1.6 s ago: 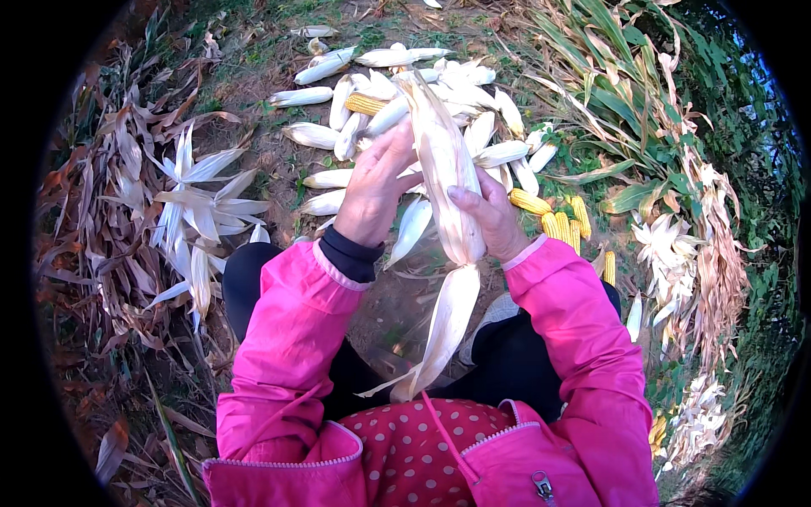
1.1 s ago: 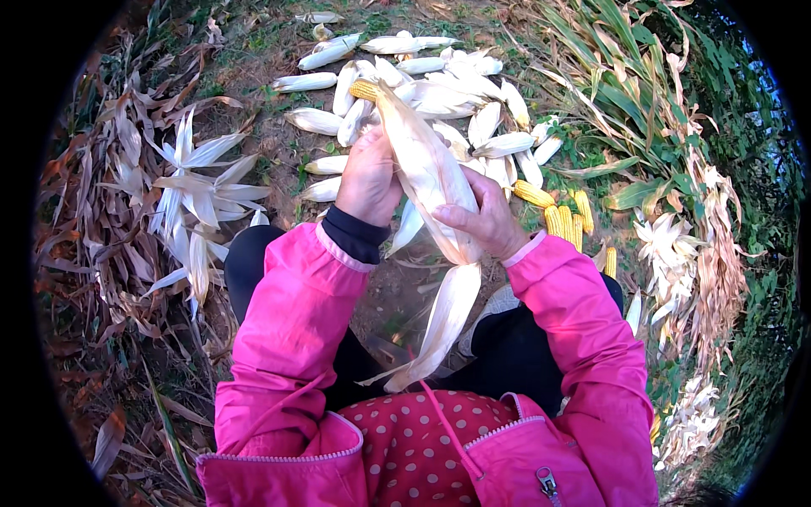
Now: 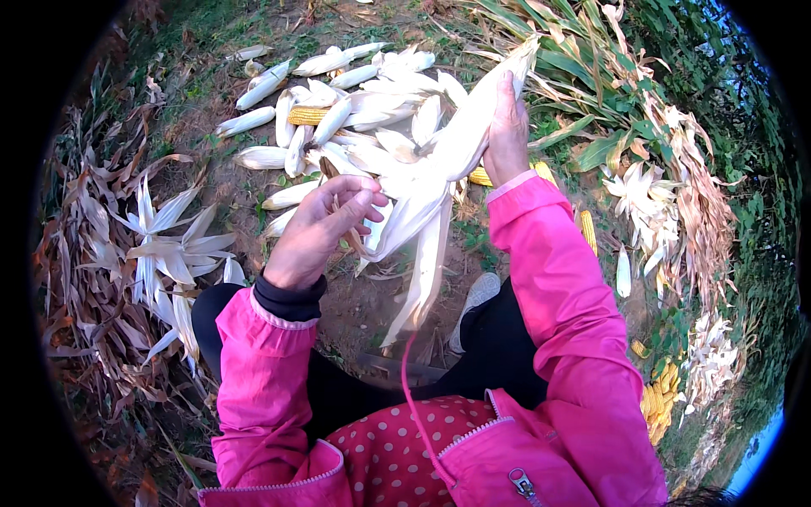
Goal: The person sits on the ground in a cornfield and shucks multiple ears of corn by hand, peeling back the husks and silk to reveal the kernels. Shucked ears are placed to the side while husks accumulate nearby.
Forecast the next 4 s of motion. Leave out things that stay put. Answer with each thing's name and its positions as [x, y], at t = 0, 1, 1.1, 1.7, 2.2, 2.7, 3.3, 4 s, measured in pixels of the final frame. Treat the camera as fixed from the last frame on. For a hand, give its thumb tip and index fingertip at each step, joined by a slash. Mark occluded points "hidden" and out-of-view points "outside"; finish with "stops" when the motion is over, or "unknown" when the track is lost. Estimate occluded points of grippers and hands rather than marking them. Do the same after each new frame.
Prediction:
ear of corn with a greyish tip: [482, 112] [389, 147] [387, 155] [297, 173] [324, 173] [332, 183] [389, 169] [379, 184]
left hand: [358, 183]/[368, 181] [415, 198]/[395, 154] [413, 196]/[391, 156] [273, 145]/[285, 134] [318, 147]/[307, 132] [278, 144]/[305, 135] [308, 161]/[312, 166] [338, 150]/[359, 135]
right hand: [510, 76]/[487, 79] [404, 122]/[376, 125] [406, 128]/[378, 129] [457, 106]/[437, 123] [362, 226]/[360, 150] [372, 252]/[346, 202] [370, 178]/[362, 159] [356, 199]/[360, 139]

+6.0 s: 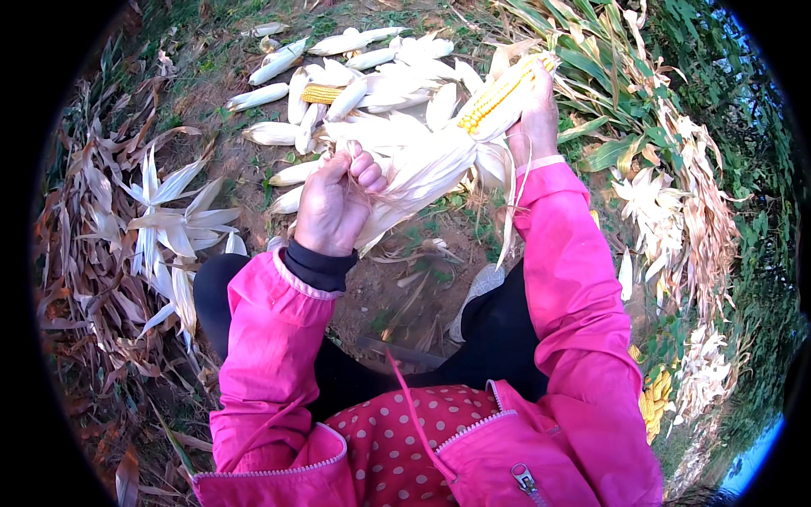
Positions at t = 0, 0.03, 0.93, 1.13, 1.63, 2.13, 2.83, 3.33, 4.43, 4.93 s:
ear of corn with a greyish tip: [502, 96] [503, 94] [398, 124] [387, 129] [385, 142] [388, 139] [387, 154] [384, 158] [371, 169] [362, 174]
cream and tan corn husk bundle: [418, 177] [419, 175] [394, 237] [402, 244] [394, 253] [404, 243] [390, 252] [385, 250] [414, 238] [411, 244]
left hand: [343, 148]/[351, 150] [352, 151]/[360, 153] [408, 154]/[394, 114] [414, 161]/[399, 117] [419, 168]/[400, 114] [399, 140]/[407, 114] [405, 151]/[397, 118] [404, 158]/[393, 118] [359, 168]/[370, 120] [342, 148]/[353, 122]
right hand: [537, 63]/[510, 60] [542, 60]/[515, 55] [416, 103]/[396, 93] [404, 112]/[402, 89] [385, 132]/[384, 93] [400, 114]/[389, 101] [402, 122]/[402, 105] [402, 126]/[404, 117] [399, 124]/[371, 127] [386, 144]/[370, 138]

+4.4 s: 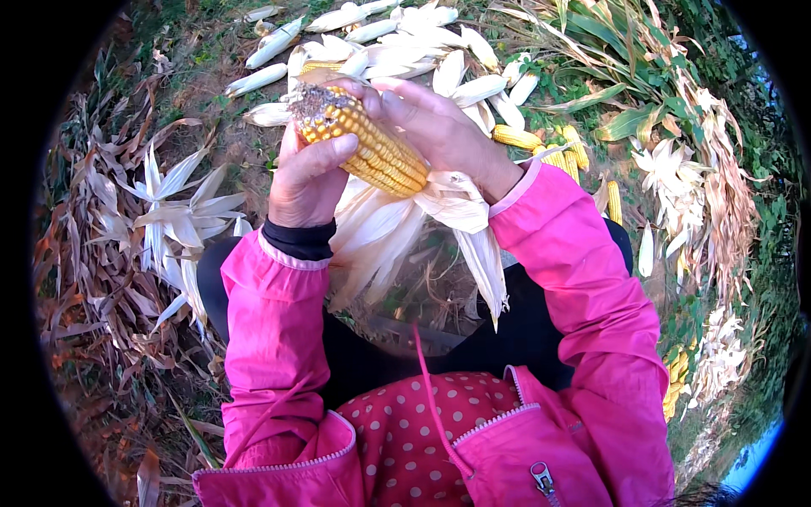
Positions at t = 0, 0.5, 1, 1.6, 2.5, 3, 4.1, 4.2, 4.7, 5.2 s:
ear of corn with a greyish tip: [361, 143] [355, 146] [316, 129] [344, 132] [437, 169] [242, 145] [472, 130] [529, 144] [605, 172] [605, 172]
plump ear of yellow corn: hidden hidden hidden hidden [473, 128] [473, 128] [473, 128] [473, 128] [473, 128] [465, 109]
cream and tan corn husk bundle: [412, 218] [411, 221] [410, 160] [416, 203] [476, 183] hidden [125, 283] stops
left hand: [343, 144]/[354, 90] [324, 123]/[336, 94] [268, 91]/[276, 81] [323, 97]/[322, 81] [430, 199]/[425, 177] [125, 167]/[140, 145] [178, 131]/[196, 116] [184, 130]/[198, 121] [210, 131]/[225, 121] [274, 109]/[287, 102]
right hand: [391, 92]/[362, 98] [379, 115]/[362, 110] [452, 96]/[468, 63] [366, 186]/[369, 90] [375, 222]/[369, 204] [364, 170]/[367, 157] [484, 118]/[463, 116] [551, 133]/[533, 128] [472, 156]/[491, 157] [468, 110]/[472, 119]

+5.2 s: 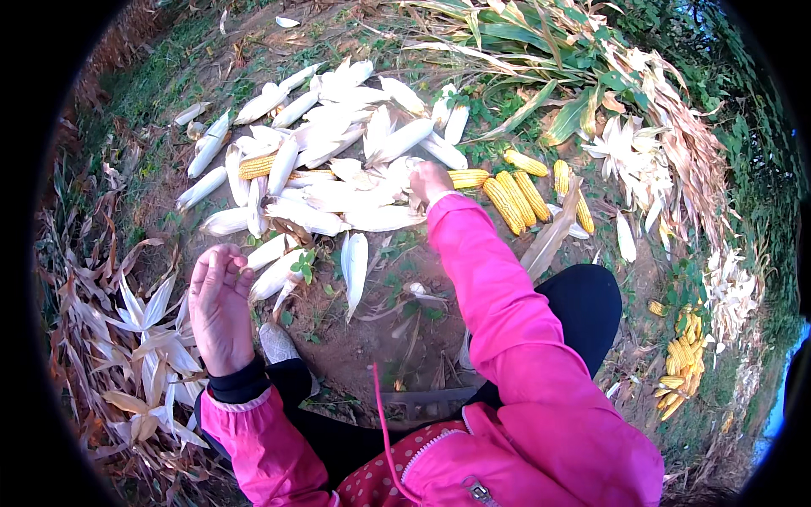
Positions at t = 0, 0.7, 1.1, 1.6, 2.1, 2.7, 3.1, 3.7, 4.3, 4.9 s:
plump ear of yellow corn: [403, 175] [294, 292] [299, 279] [296, 291] [284, 309] [303, 250] [377, 190] [436, 141] [327, 257] [329, 293]
pale corn husk bundle: hidden hidden hidden hidden hidden hidden hidden hidden [386, 360] [381, 342]
left hand: [212, 263]/[222, 250] [333, 282]/[319, 222] [256, 244]/[266, 209] [240, 250]/[257, 219] [253, 264]/[290, 234] [336, 221]/[352, 203] [367, 220]/[372, 198] [334, 236]/[337, 204] [355, 272]/[344, 249] [333, 246]/[338, 219]
right hand: [408, 172]/[415, 178] [381, 221]/[361, 206] [342, 310]/[357, 239] [345, 328]/[323, 268] [343, 314]/[327, 274] [305, 304]/[326, 217] [344, 179]/[358, 177] [404, 99]/[422, 109] [309, 239]/[319, 218] [342, 229]/[321, 225]

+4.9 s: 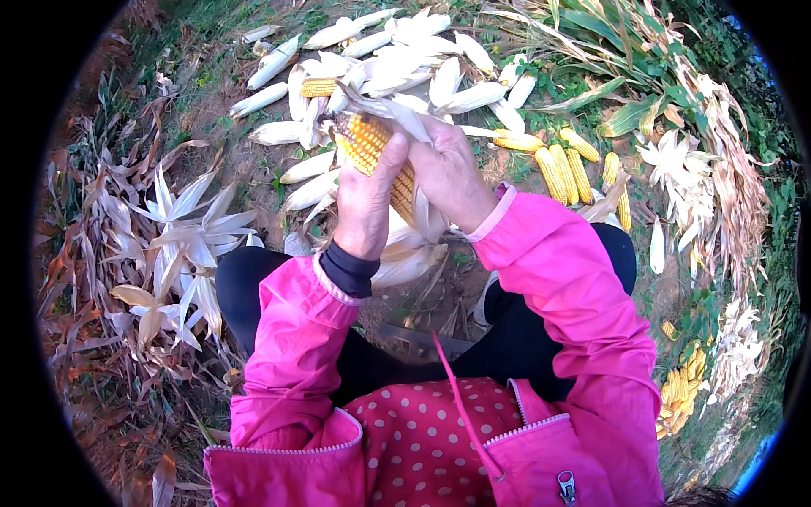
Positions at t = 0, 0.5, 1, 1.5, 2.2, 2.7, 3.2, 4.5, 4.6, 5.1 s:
plump ear of yellow corn: [380, 162] [288, 157] [252, 191] [343, 218] [189, 216] [347, 141] [550, 172] [515, 152] stops
ear of corn with white husk and dark silk: [473, 98] [473, 98] [473, 98] [473, 98] [473, 98] [473, 98] [473, 98] [455, 86] [438, 79] [398, 152]
pale corn husk bundle: [412, 241] [402, 179] [388, 243] [321, 221] [176, 212] hidden hidden [251, 231] stops
left hand: [391, 135]/[398, 120] [258, 121]/[277, 116] [281, 129]/[313, 120] [381, 144]/[395, 157] [164, 170]/[212, 140] [257, 146]/[270, 127] [288, 146]/[307, 129] [324, 150]/[333, 139] [347, 146]/[340, 129] [430, 198]/[401, 147]
right hand: [403, 120]/[382, 118] [391, 133]/[411, 104] [355, 240]/[343, 207] [364, 242]/[351, 224] [250, 141]/[232, 141] [366, 159]/[359, 158] [551, 152]/[542, 154] [451, 91]/[454, 72] [432, 73]/[435, 56] [410, 105]/[412, 87]

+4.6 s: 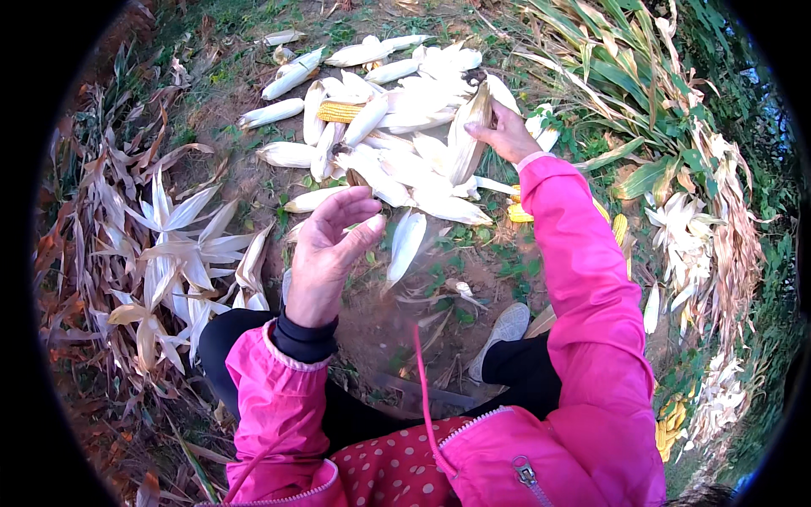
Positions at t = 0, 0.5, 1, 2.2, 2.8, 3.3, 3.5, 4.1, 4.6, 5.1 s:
ear of corn with white husk and dark silk: [469, 133] [438, 284] [384, 273] [369, 271] [357, 278] [371, 293] [374, 279] [362, 293] [343, 339] [455, 292]
left hand: [378, 222]/[368, 193] [465, 297]/[437, 230] [415, 246]/[411, 210] [316, 192]/[364, 169] [291, 207]/[324, 200] [254, 217]/[353, 172] [321, 206]/[349, 191] [297, 220]/[326, 204] [370, 250]/[388, 242] [358, 214]/[372, 193]
right hand: [466, 127]/[469, 105] [473, 214]/[471, 179] [472, 228]/[480, 214] [405, 338]/[385, 277] [414, 316]/[391, 258] [429, 345]/[392, 278] [430, 342]/[393, 277] [424, 325]/[408, 261] [433, 352]/[406, 312] [447, 257]/[432, 205]

